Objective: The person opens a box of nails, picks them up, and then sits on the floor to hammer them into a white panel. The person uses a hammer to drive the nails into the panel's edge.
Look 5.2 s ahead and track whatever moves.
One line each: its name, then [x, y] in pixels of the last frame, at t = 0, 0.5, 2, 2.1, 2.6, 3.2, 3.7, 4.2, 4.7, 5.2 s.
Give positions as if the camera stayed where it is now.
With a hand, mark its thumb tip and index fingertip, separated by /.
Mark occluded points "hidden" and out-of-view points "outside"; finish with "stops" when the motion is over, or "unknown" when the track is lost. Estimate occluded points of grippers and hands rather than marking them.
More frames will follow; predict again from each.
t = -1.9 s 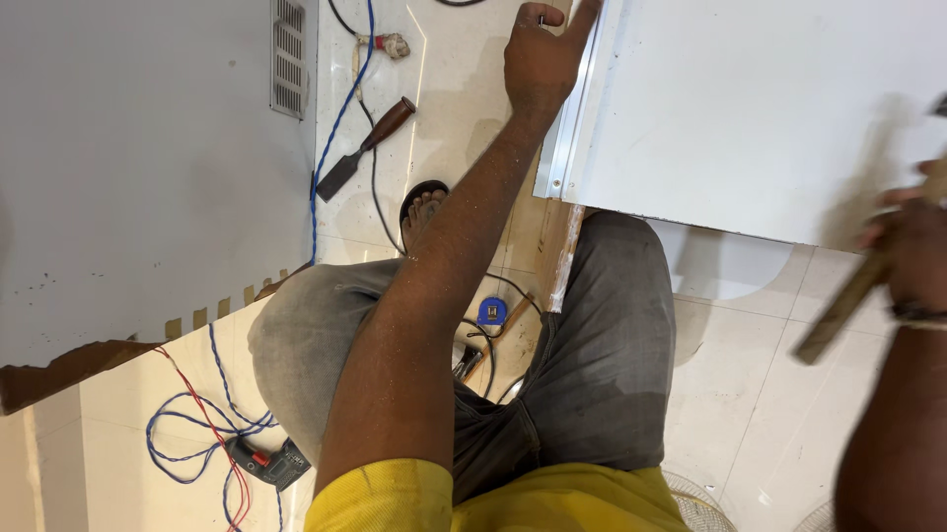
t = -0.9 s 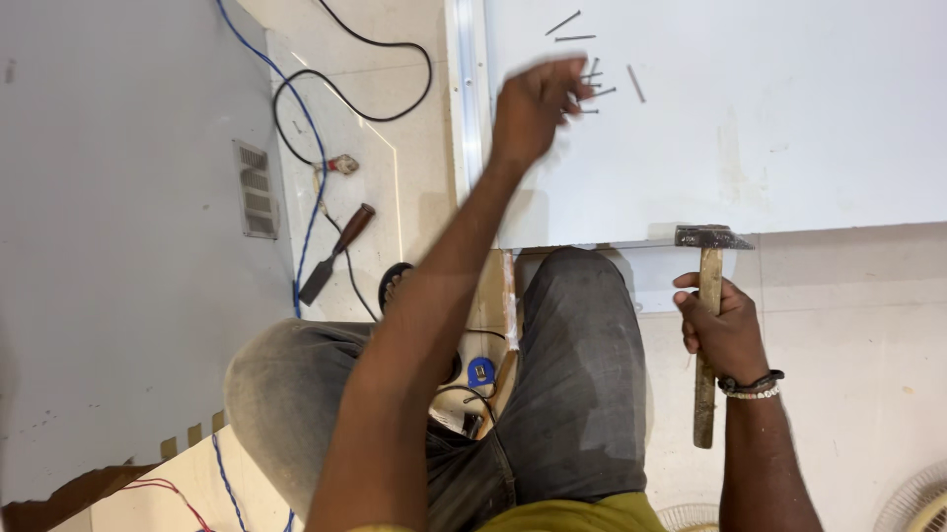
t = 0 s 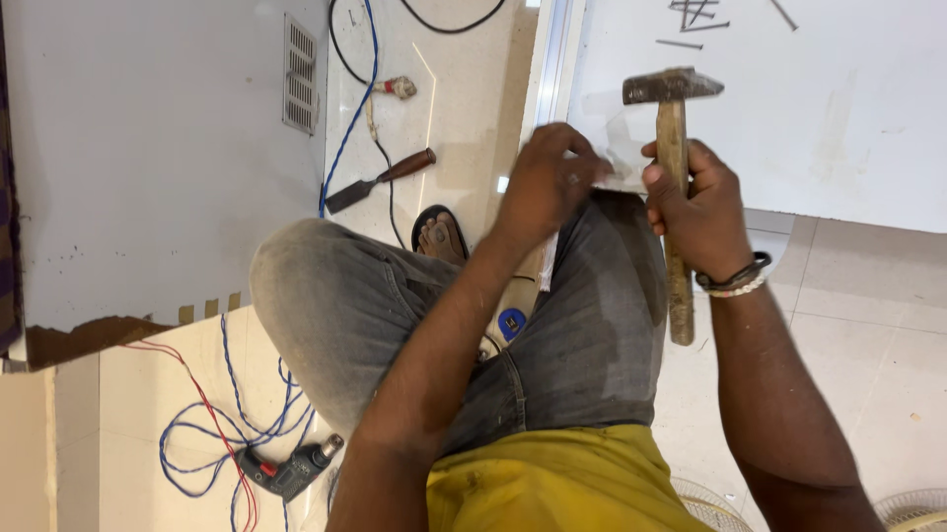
wooden-handled hammer: [675, 180] [673, 252] [654, 186] [630, 195] [641, 183] [811, 103] [818, 97] [819, 93] [827, 100] [806, 101]
steel nail: [610, 177] [568, 149] [570, 156] [571, 154] [568, 153] hidden hidden hidden hidden [567, 159]
left hand: [601, 181]/[601, 171] [565, 156]/[567, 147] [568, 158]/[568, 155] [567, 158]/[568, 154] [566, 160]/[565, 157] [562, 154]/[522, 86] [552, 90]/[539, 100] [556, 89]/[537, 97] [576, 54]/[554, 65] [590, 59]/[558, 44]
right hand: [644, 179]/[648, 166] [662, 257]/[644, 232] [652, 251]/[662, 176] [649, 257]/[652, 185] [658, 251]/[660, 174] [783, 138]/[794, 104] [784, 136]/[796, 104] [780, 138]/[791, 111] [791, 133]/[804, 103] [780, 130]/[786, 103]

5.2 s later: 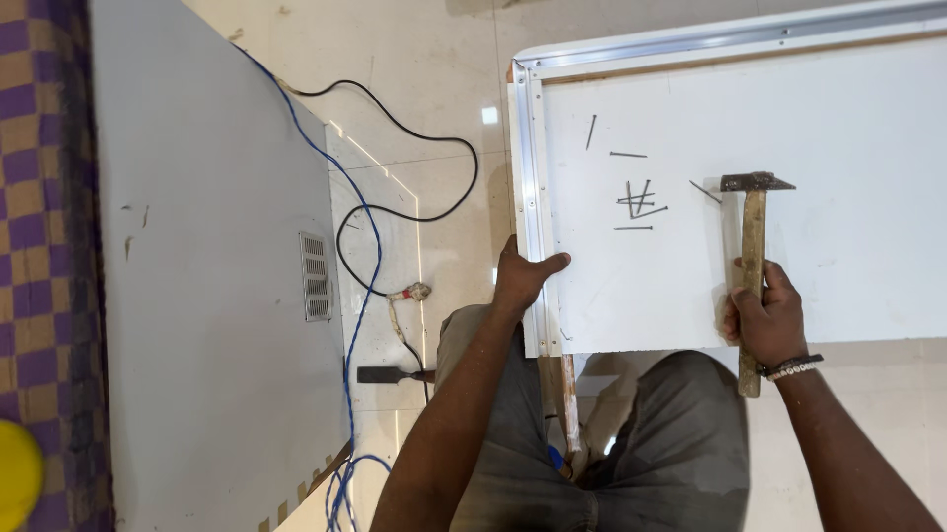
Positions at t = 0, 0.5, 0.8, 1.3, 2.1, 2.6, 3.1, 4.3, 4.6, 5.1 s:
wooden-handled hammer: [753, 263] [760, 263] [746, 269] [644, 391] [662, 382] [676, 378] [772, 414] [702, 389] [650, 393] [698, 402]
left hand: [568, 258]/[537, 239] [540, 251]/[532, 248] [530, 248]/[524, 246] [532, 251]/[540, 254] [536, 251]/[541, 254] stops
right hand: [741, 289]/[737, 264] [748, 292]/[743, 266] [739, 297]/[736, 266] [653, 439]/[650, 407] [672, 430]/[679, 404] [687, 450]/[690, 411] [678, 458]/[672, 424] [678, 465]/[677, 438] [659, 445]/[660, 427] [677, 468]/[679, 442]

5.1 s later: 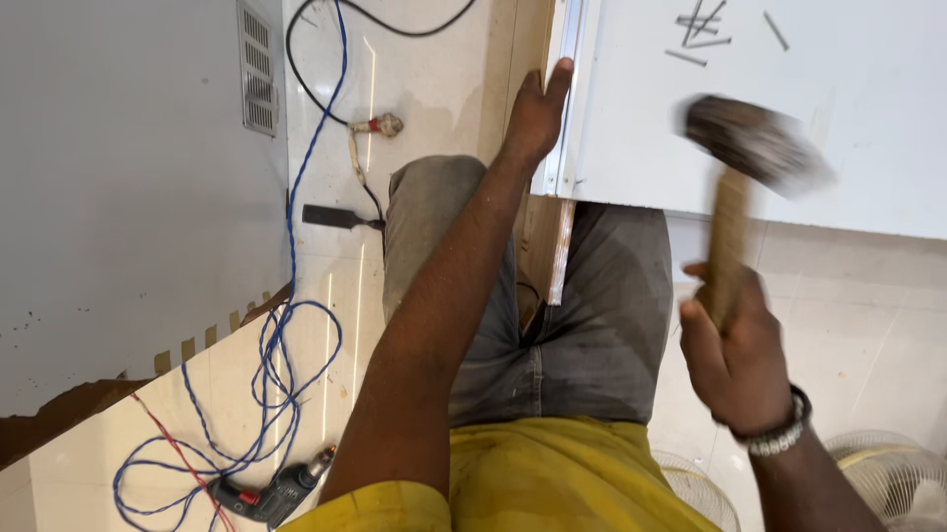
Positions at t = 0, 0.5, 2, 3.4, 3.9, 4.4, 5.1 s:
wooden-handled hammer: [729, 236] [795, 272] [713, 208] [671, 209] [673, 231] [770, 187] [713, 198]
right hand: [685, 301]/[689, 279] [672, 294]/[674, 282] [726, 226]/[715, 214] [671, 269]/[681, 238] [668, 277]/[676, 249] [703, 266]/[711, 233] [680, 272]/[689, 250]

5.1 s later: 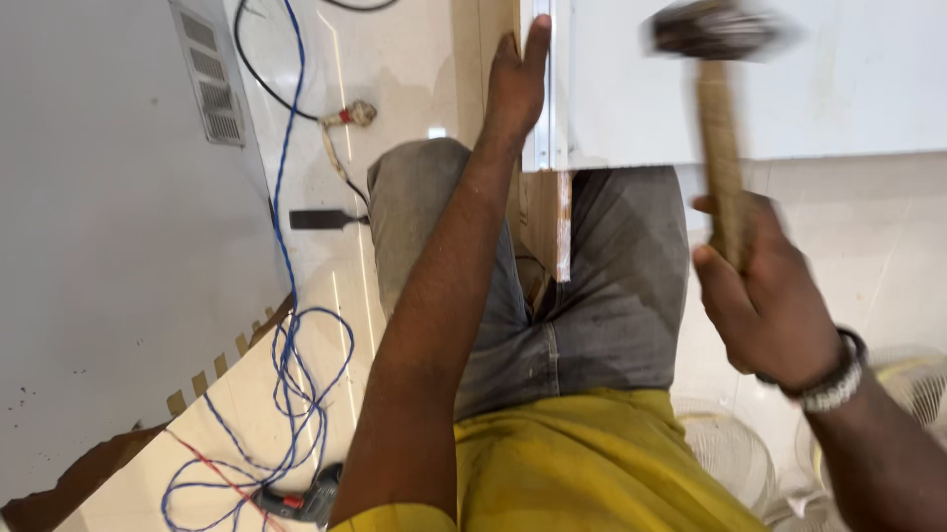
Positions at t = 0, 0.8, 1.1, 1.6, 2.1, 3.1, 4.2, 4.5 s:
wooden-handled hammer: [722, 163] [773, 185] [723, 184] [759, 223] [766, 136] [642, 205] [675, 199] [669, 215]
left hand: [544, 13]/[539, 29] [546, 20]/[530, 36] [545, 17]/[533, 34] [545, 20]/[541, 38] [587, 141]/[554, 118] [574, 211]/[571, 174] [566, 229]/[575, 192] [567, 233]/[577, 196]
right hand: [696, 247]/[703, 221] [679, 262]/[676, 244] [700, 270]/[700, 246] [661, 265]/[668, 253] [732, 188]/[730, 174] [660, 257]/[664, 241] [669, 265]/[681, 246] [645, 267]/[652, 254]

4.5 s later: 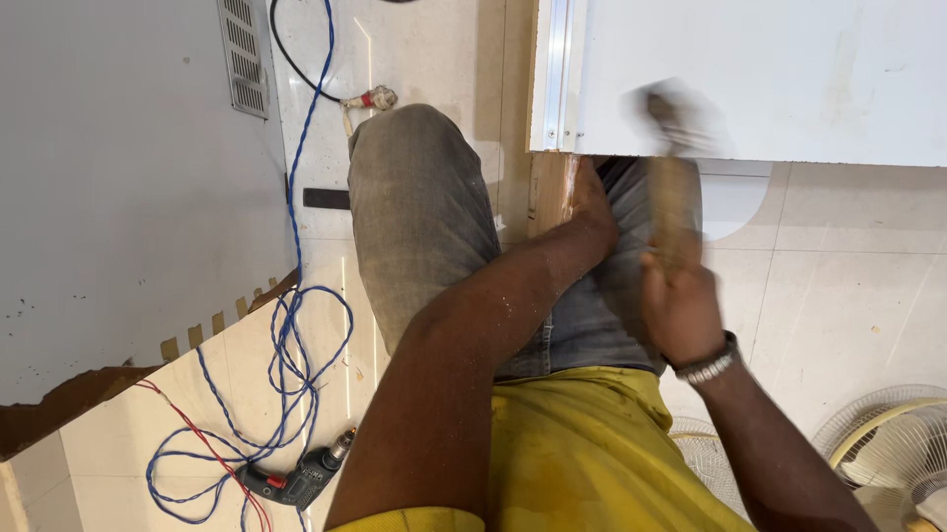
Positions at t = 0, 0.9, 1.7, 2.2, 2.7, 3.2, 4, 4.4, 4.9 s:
wooden-handled hammer: [670, 199] [629, 209] [651, 203] [637, 194] [688, 174] [683, 184] [628, 201] [630, 211] [673, 179]
right hand: [644, 251]/[651, 240] [639, 259]/[655, 251] [636, 254]/[657, 241] [641, 244]/[661, 239] [674, 248]/[691, 241] [656, 237]/[670, 230] [640, 251]/[652, 239] [639, 255]/[656, 246] [670, 250]/[686, 243]

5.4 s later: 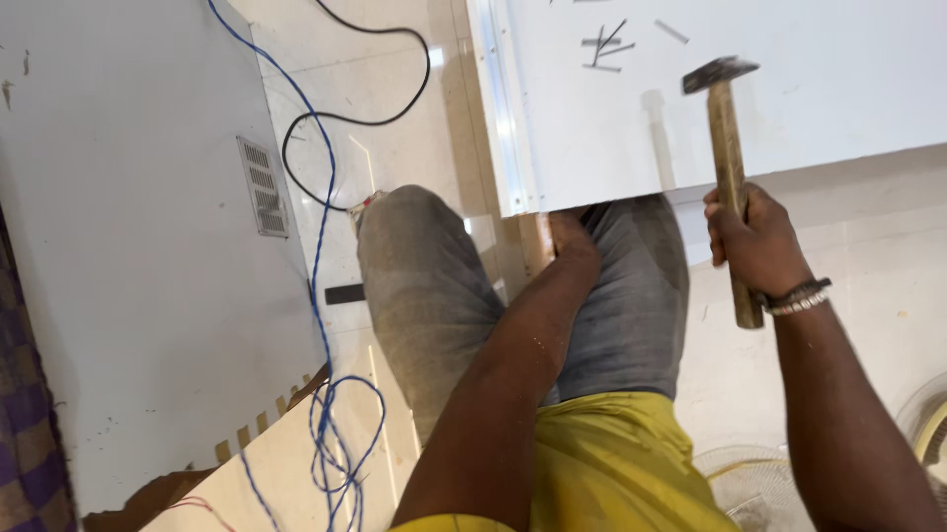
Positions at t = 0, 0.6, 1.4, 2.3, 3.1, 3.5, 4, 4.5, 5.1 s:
wooden-handled hammer: [729, 174] [819, 69] [794, 81] [825, 67] [822, 69] [827, 64] outside [889, 49] [844, 80]
steel nail: hidden outside outside outside [597, 1] outside outside outside outside
left hand: [549, 281]/[560, 236] [555, 281]/[556, 233] [607, 289]/[569, 281] [595, 26]/outside outside/[569, 3] outside/[570, 2] outside/[570, 0] outside outside
right hand: [712, 211]/[708, 212] [788, 105]/[798, 98] [773, 110]/[785, 99] [795, 105]/[800, 105] [792, 110]/[806, 106] [795, 106]/[807, 101] outside [867, 52]/[851, 58] [825, 88]/[813, 93]

